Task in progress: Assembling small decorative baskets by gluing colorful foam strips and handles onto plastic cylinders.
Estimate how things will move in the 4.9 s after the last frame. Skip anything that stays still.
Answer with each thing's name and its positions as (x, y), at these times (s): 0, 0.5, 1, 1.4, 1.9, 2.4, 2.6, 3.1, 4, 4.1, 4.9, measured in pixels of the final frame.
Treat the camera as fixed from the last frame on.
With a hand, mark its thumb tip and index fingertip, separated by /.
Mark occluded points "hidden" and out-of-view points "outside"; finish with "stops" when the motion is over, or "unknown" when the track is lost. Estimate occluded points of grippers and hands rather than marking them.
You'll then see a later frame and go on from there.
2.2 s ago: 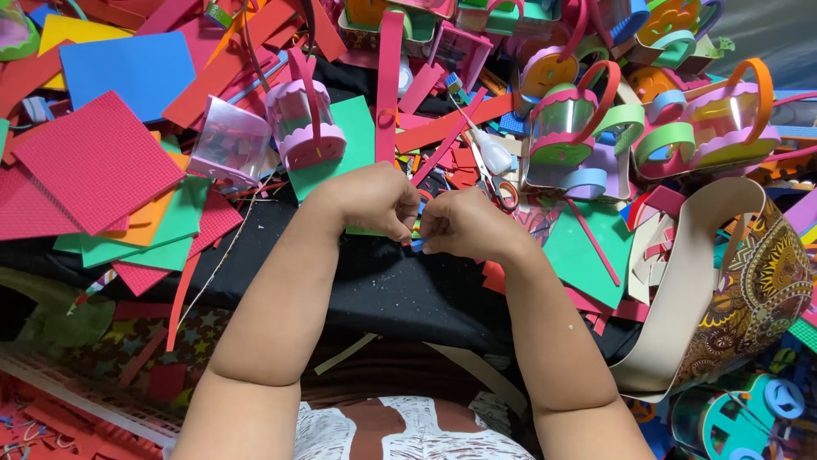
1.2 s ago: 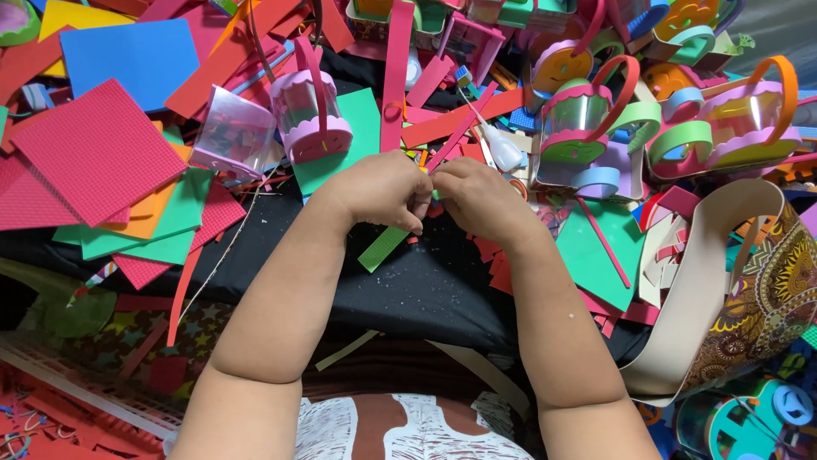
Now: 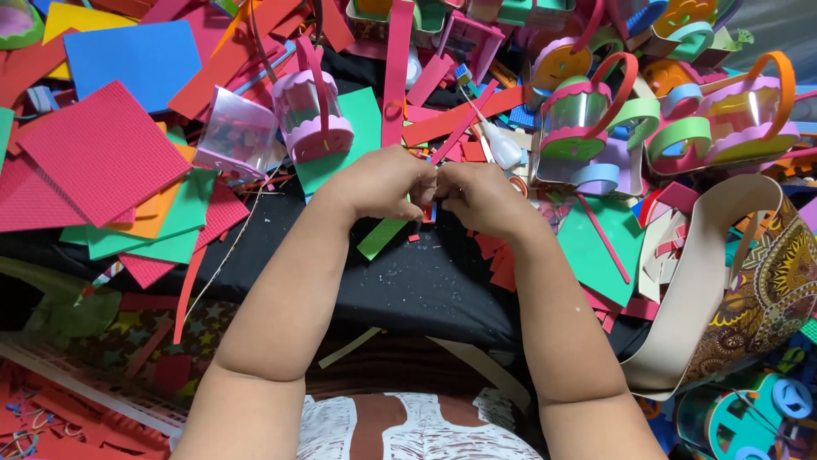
light green foam strip: (396, 221) (396, 216) (403, 212) (404, 211) (416, 191) (420, 188) (420, 187) (423, 183) (428, 164) (429, 158) (430, 156)
small orange and blue foam ornament: (429, 211) (428, 210) (430, 211) (430, 212) (429, 211) (428, 213) (428, 213) (430, 213) (434, 186) (433, 184) (425, 184)
left hand: (415, 220)/(423, 204) (414, 220)/(412, 210) (415, 219)/(410, 217) (409, 223)/(406, 220) (414, 215)/(407, 199) (422, 211)/(412, 208) (421, 219)/(413, 213) (420, 207)/(416, 207) (423, 195)/(419, 183) (423, 190)/(421, 177) (431, 175)/(430, 169)
right hand: (444, 206)/(442, 194) (434, 230)/(436, 203) (438, 232)/(437, 202) (437, 227)/(441, 204) (435, 227)/(439, 206) (434, 229)/(437, 206) (435, 231)/(435, 207) (436, 229)/(435, 204) (457, 185)/(461, 172) (452, 190)/(454, 173) (485, 164)/(498, 124)

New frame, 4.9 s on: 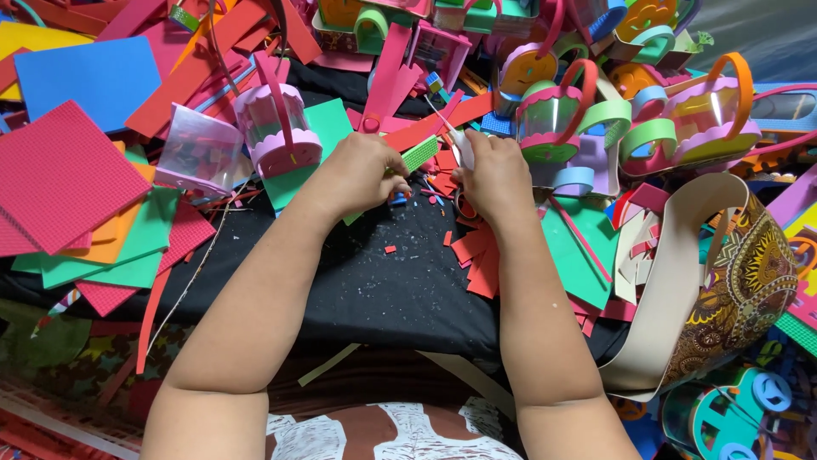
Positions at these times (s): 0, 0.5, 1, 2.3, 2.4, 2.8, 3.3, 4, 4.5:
white glue bottle: (465, 149) (515, 139) (458, 175) (433, 183) (432, 181) stops
right hand: (458, 173)/(469, 133) (513, 135)/(519, 115) (453, 174)/(455, 159) (430, 177)/(422, 167) (431, 175)/(423, 166) (429, 174)/(423, 163) (428, 174)/(420, 162) stops

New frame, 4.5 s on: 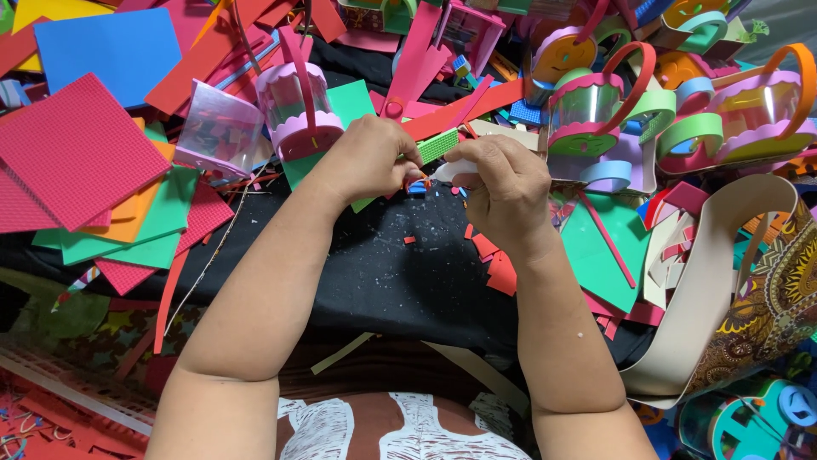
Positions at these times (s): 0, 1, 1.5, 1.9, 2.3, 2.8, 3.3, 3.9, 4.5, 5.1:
light green foam strip: (415, 155) (415, 155) (416, 155) (415, 159) (418, 156) (425, 154) (422, 167) (424, 166) (428, 170) (427, 172)
white glue bottle: (457, 169) (454, 176) (472, 177) (490, 173) (492, 189) (477, 221) stops
small orange and blue foam ornament: (416, 185) (417, 186) (417, 185) (417, 186) (418, 185) (432, 180) (439, 178) stops
left hand: (418, 173)/(416, 169) (418, 174)/(418, 170) (418, 173)/(417, 170) (419, 173)/(418, 170) (424, 174)/(424, 170) (428, 170)/(424, 166) (421, 180)/(431, 161) (426, 180)/(437, 163) (429, 183)/(438, 172) (428, 186)/(437, 176)
right hand: (452, 168)/(448, 152) (451, 168)/(443, 155) (449, 168)/(442, 154) (477, 163)/(475, 151) (489, 171)/(484, 163) (435, 198)/(440, 164) (443, 189)/(451, 158) (440, 199)/(447, 162) (441, 200)/(458, 162) (442, 201)/(458, 162)

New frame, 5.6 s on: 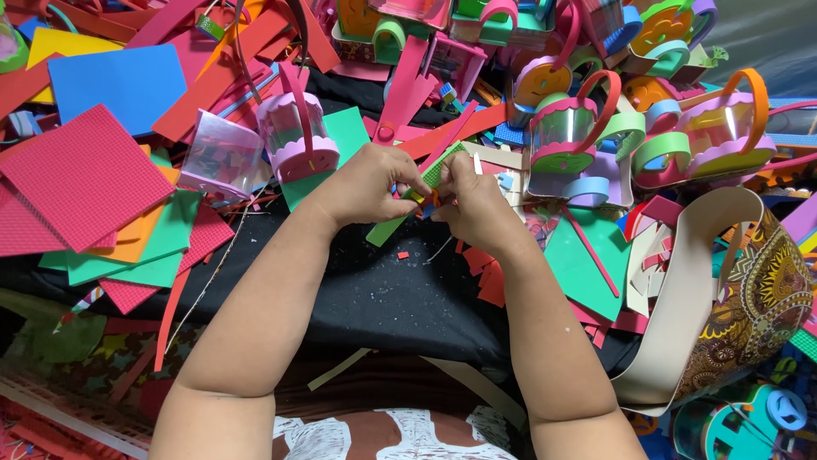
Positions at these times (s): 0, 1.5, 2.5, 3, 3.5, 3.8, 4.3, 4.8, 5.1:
light green foam strip: (415, 193) (416, 178) (417, 172) (413, 174) (409, 179) (411, 178) (425, 163) (429, 164) (432, 164)
small orange and blue foam ornament: (429, 203) (429, 192) (432, 181) (430, 184) (430, 184) (431, 184) (436, 183) (438, 178) (439, 177)
left hand: (416, 206)/(428, 194) (420, 202)/(432, 179) (418, 188)/(424, 166) (415, 192)/(427, 167) (419, 199)/(426, 171) (422, 199)/(426, 175) (424, 191)/(423, 191) (424, 180)/(422, 187) (424, 177)/(420, 187)
right hand: (432, 219)/(443, 182) (430, 206)/(458, 158) (434, 191)/(455, 145) (433, 192)/(459, 141) (435, 192)/(460, 154) (438, 192)/(460, 158) (439, 190)/(464, 155) (438, 190)/(469, 154) (438, 191)/(472, 156)

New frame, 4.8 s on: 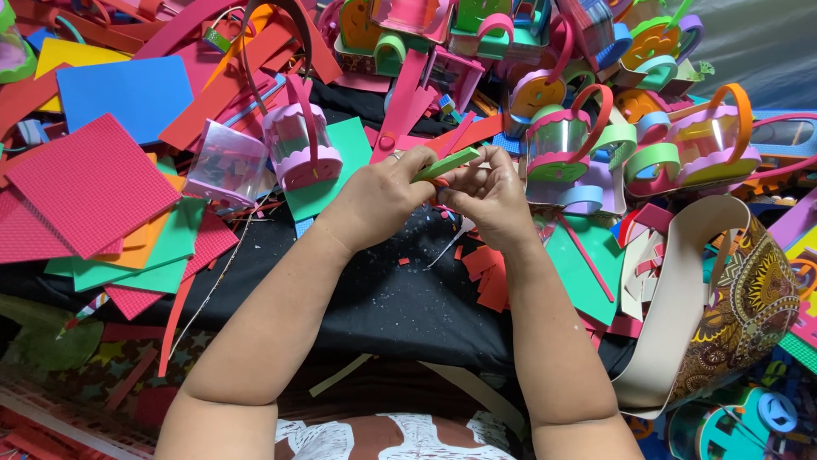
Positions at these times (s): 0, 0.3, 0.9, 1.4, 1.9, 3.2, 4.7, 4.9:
left hand: (426, 186)/(423, 193) (425, 183)/(421, 193) (426, 179)/(423, 188) (439, 186)/(426, 193) (438, 187)/(430, 190) (442, 187)/(426, 190) (449, 190)/(428, 195) (444, 202)/(436, 178)

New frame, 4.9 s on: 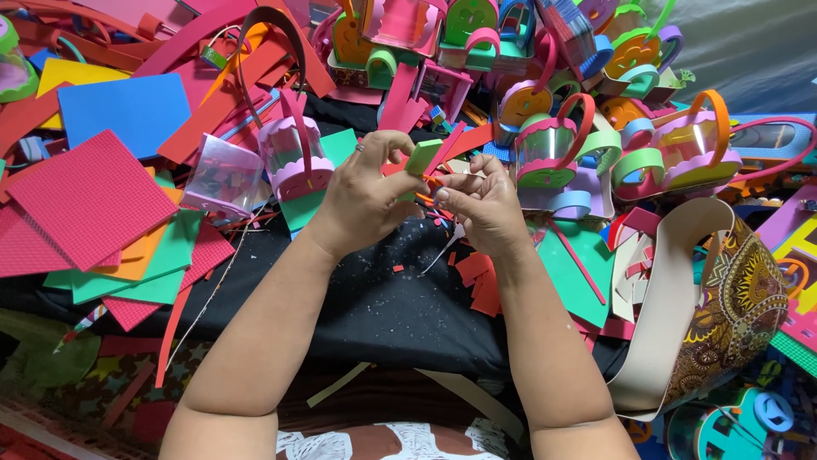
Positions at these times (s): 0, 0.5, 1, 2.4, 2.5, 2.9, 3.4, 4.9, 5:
light green foam strip: (416, 169) (425, 195) (404, 184) (428, 163) (430, 155) (428, 146) (437, 147) stops
left hand: (434, 208)/(426, 186) (419, 202)/(375, 126) (411, 192)/(362, 104) (415, 167)/(381, 169) (437, 194)/(403, 158) (443, 195)/(431, 148) (440, 199)/(446, 164) (428, 187)/(429, 169) (426, 185)/(428, 166)
right hand: (441, 195)/(471, 168) (447, 185)/(479, 158) (428, 195)/(455, 169) (456, 185)/(454, 151) (458, 182)/(457, 148) (446, 183)/(445, 148) (437, 193)/(441, 151) stops

